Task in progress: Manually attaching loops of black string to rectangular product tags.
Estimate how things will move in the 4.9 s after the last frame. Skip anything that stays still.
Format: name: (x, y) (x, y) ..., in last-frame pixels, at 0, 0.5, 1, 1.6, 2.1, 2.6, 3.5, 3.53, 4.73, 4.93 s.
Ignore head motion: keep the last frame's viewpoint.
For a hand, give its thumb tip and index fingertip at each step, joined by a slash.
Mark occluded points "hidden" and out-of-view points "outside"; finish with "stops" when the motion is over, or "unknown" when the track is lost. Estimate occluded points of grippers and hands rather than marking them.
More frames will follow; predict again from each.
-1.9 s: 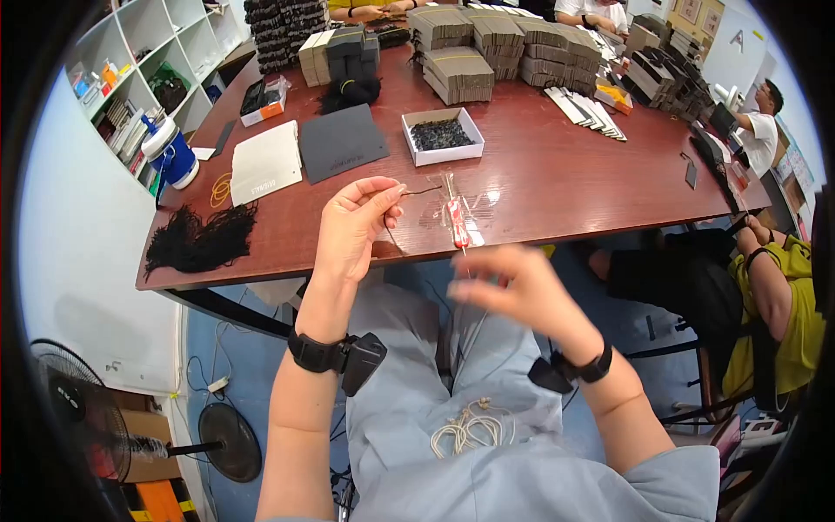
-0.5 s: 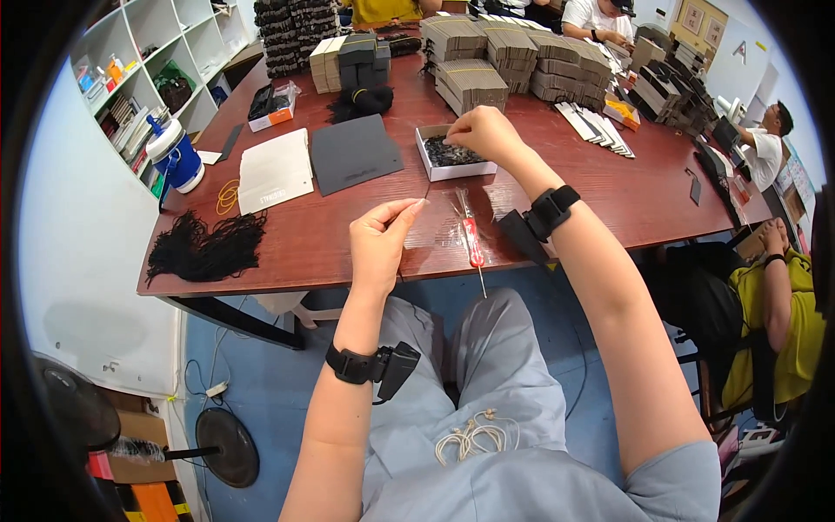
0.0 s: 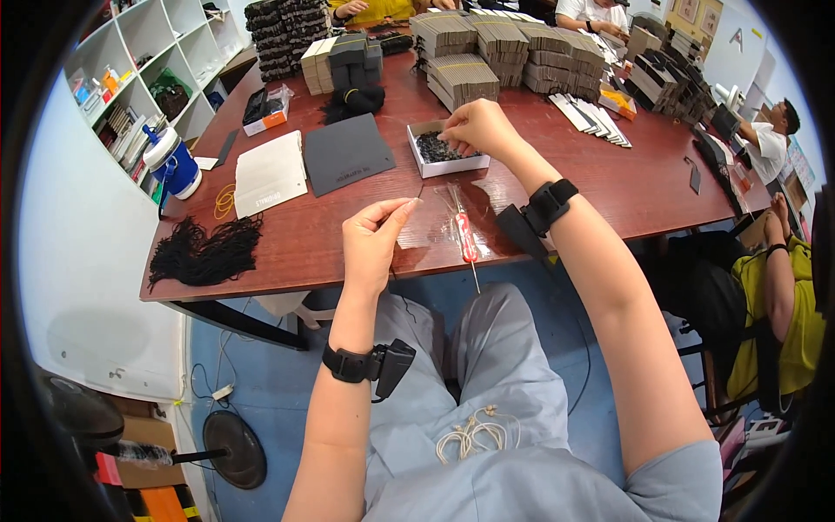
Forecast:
black string: (419, 196) (442, 241) (459, 282) (451, 290) (441, 327) (422, 346) (458, 328) (456, 328) (465, 322) (470, 320)
small black safety pin: (441, 138) (462, 205) (465, 267) (456, 289) hidden hidden hidden hidden hidden hidden
left hand: (411, 206)/(413, 199) (427, 255)/(430, 245) (451, 301)/(453, 289) (444, 300)/(444, 284) (417, 326)/(424, 313) (416, 339)/(428, 332) (441, 341)/(452, 331) (438, 339)/(449, 328) (453, 337)/(454, 322) (454, 340)/(456, 323)
right hand: (447, 135)/(450, 134) (477, 211)/(464, 192) (480, 278)/(495, 256) (465, 302)/(486, 278) (433, 319)/(410, 341) (424, 363)/(421, 364) (474, 325)/(469, 314) (479, 320)/(475, 307) (480, 317)/(468, 314) (495, 309)/(478, 305)

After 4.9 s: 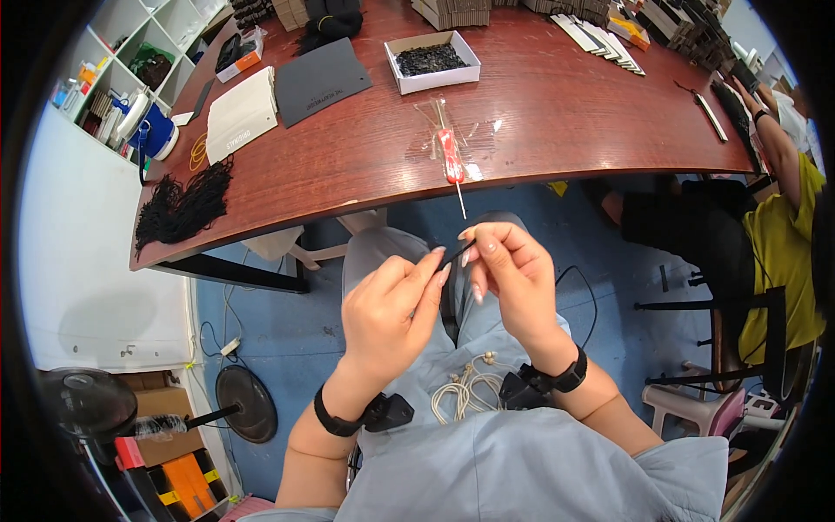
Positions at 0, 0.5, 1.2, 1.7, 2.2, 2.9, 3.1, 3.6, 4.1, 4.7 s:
black string: (455, 253) (433, 288) (468, 307) (462, 279) (450, 264) (458, 268) (459, 265) (450, 269) (454, 271) (452, 278)
left hand: (437, 278)/(439, 257) (435, 285)/(431, 249) (445, 305)/(458, 299) (449, 292)/(454, 281) (436, 279)/(444, 260) (433, 287)/(438, 265) (433, 283)/(436, 265) stops
right hand: (485, 240)/(465, 235) (470, 263)/(459, 255) (470, 280)/(455, 290) (480, 248)/(468, 235) (463, 269)/(465, 254) (469, 269)/(447, 268) (471, 271)/(452, 270) (463, 284)/(451, 276) (468, 282)/(459, 274) (469, 289)/(454, 284)

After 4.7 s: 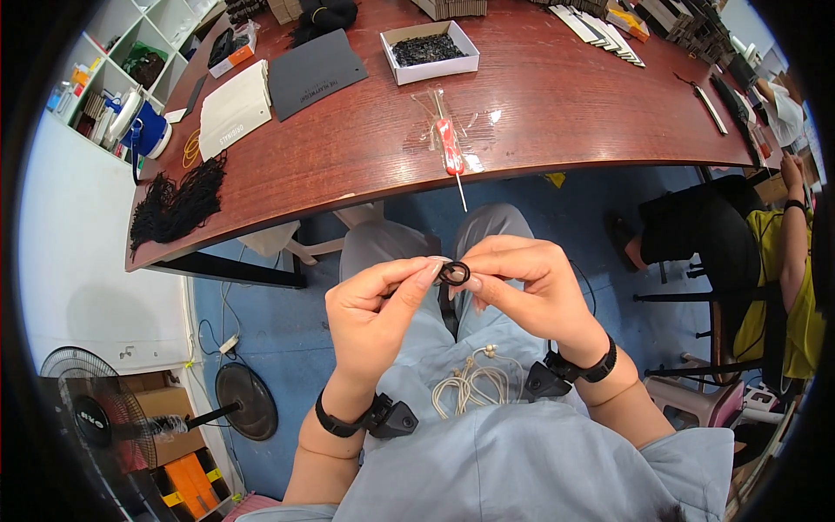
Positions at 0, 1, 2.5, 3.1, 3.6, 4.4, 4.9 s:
black string: (453, 273) (434, 279) (520, 262) (496, 271) (501, 265) (531, 230) (530, 234)
white rectangular tag: hidden hidden (245, 119) (342, 79) (349, 104) (403, 264) (451, 282)
left hand: (429, 273)/(431, 256) (378, 257)/(385, 253) (239, 130)/(238, 111) (326, 95)/(327, 70) (332, 127)/(337, 94) (410, 285)/(404, 267) (439, 278)/(439, 276)
right hand: (470, 283)/(454, 278) (473, 299)/(460, 296) (531, 275)/(529, 271) (527, 283)/(523, 277) (523, 279)/(519, 273) (539, 234)/(530, 236) (543, 240)/(535, 239)

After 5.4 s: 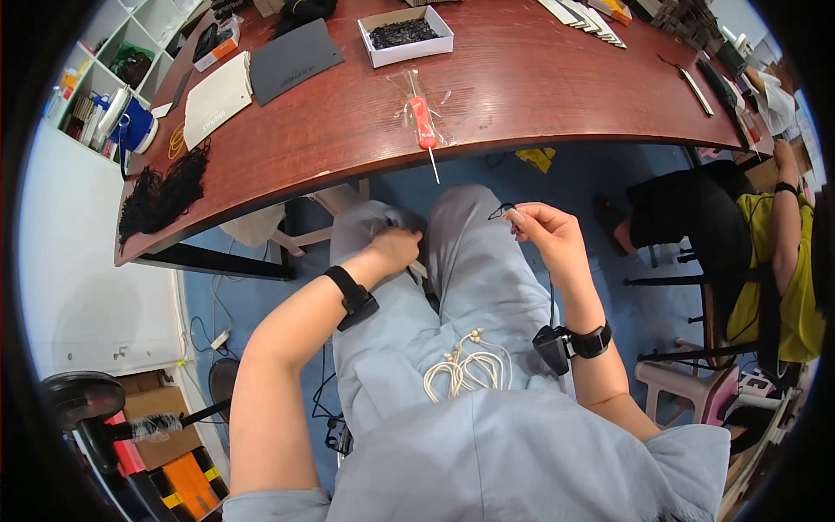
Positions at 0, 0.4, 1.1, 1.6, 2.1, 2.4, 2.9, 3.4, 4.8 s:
black string: (504, 209) (474, 216) (448, 284) (506, 194) (462, 255) (468, 268) (461, 261) (458, 244) (453, 209)
white rectangular tag: (416, 269) (383, 227) (427, 258) (412, 263) (419, 228) (443, 246) (443, 225) (436, 196) (460, 242)
black rectangular tag: hidden hidden (450, 309) (421, 258) (423, 224) (457, 235) hidden hidden (471, 242)
left hand: (405, 255)/(404, 251) (421, 223)/(408, 230) (421, 256)/(427, 234) (432, 267)/(427, 244) (439, 224)/(438, 215) (427, 214)/(450, 208) (436, 198)/(446, 188) (424, 187)/(433, 162) (449, 257)/(457, 237)
right hand: (517, 214)/(509, 215) (476, 248)/(469, 244) (448, 295)/(448, 303) (536, 191)/(525, 196) (440, 302)/(437, 298) (469, 303)/(469, 307) (468, 283)/(463, 286) (466, 246)/(469, 252) (504, 192)/(495, 197)

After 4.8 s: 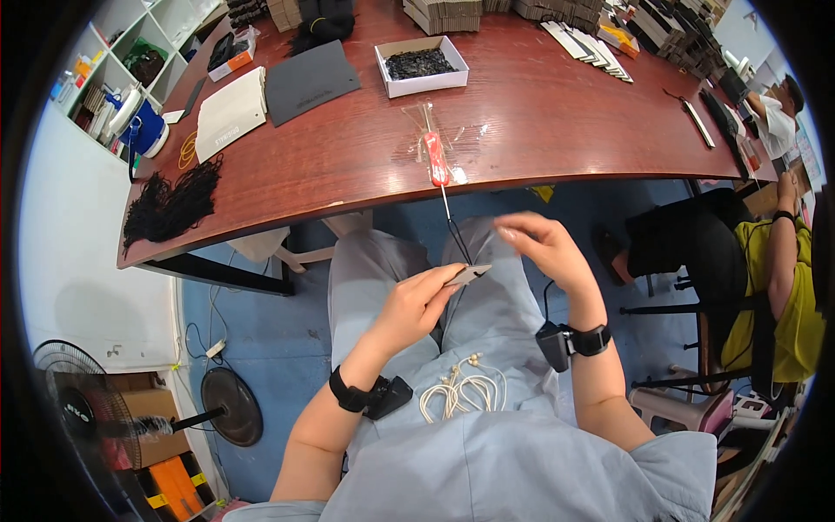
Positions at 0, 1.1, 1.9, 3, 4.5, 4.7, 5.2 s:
black string: (459, 243) (455, 279) (447, 287) (577, 43) hidden hidden hidden
white rectangular tag: (465, 275) (443, 318) (425, 326) (554, 29) hidden hidden hidden
black rectangular tag: (475, 275) (451, 343) (439, 331) hidden hidden hidden hidden
black string: hidden hidden hidden hidden (293, 168) (302, 206) (314, 213)
left hand: (453, 289)/(462, 270) (441, 316)/(451, 282) (424, 328)/(431, 301) (342, 294)/(356, 286) (388, 167)/(379, 170) (431, 218)/(426, 211) (439, 308)/(430, 302)
right hand: (509, 228)/(500, 232) (486, 280)/(463, 220) (514, 293)/(503, 282) (574, 36)/(584, 48) (764, 341)/(742, 365) (781, 349)/(749, 387) (440, 252)/(428, 276)

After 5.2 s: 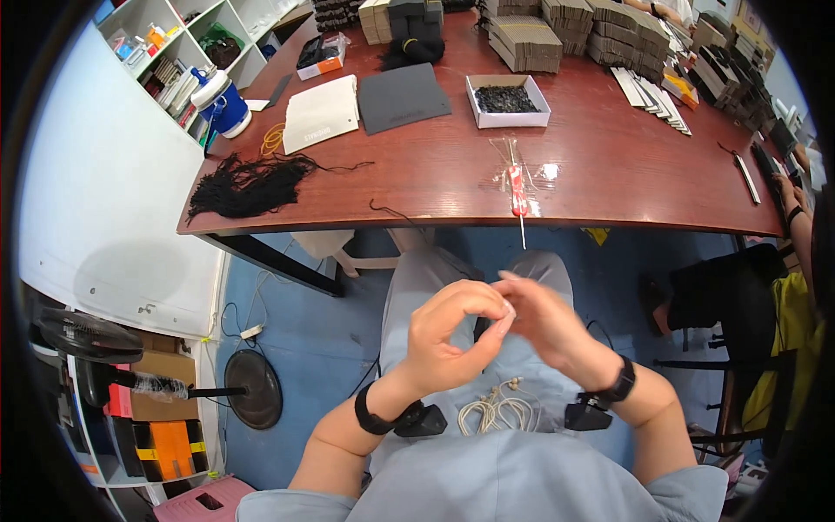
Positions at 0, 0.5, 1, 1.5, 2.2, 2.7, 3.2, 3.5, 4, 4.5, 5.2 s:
black string: (407, 219) (413, 257) (443, 158) (470, 148) (458, 149) (469, 152) (489, 234) (472, 267) (492, 276) (504, 289) (497, 285)
small black safety pin: hidden hidden hidden hidden hidden (495, 76) (494, 236) (493, 251) (492, 278) (503, 280) (497, 283)
left hand: (504, 321)/(499, 314) (395, 239)/(424, 236) (450, 159)/(461, 154) (473, 151)/(478, 149) (462, 151)/(476, 161) (466, 156)/(477, 152) (483, 230)/(495, 219) (466, 266)/(474, 256) (480, 278)/(488, 266) (498, 297)/(510, 302) (496, 291)/(512, 308)
right hand: (510, 273)/(495, 293) (434, 291)/(423, 308) (501, 170)/(506, 177) (482, 112)/(484, 104) (494, 75)/(493, 82) (500, 77)/(496, 87) (494, 243)/(487, 258) (473, 281)/(471, 280) (503, 284)/(486, 282) (525, 290)/(510, 274) (524, 301)/(511, 278)

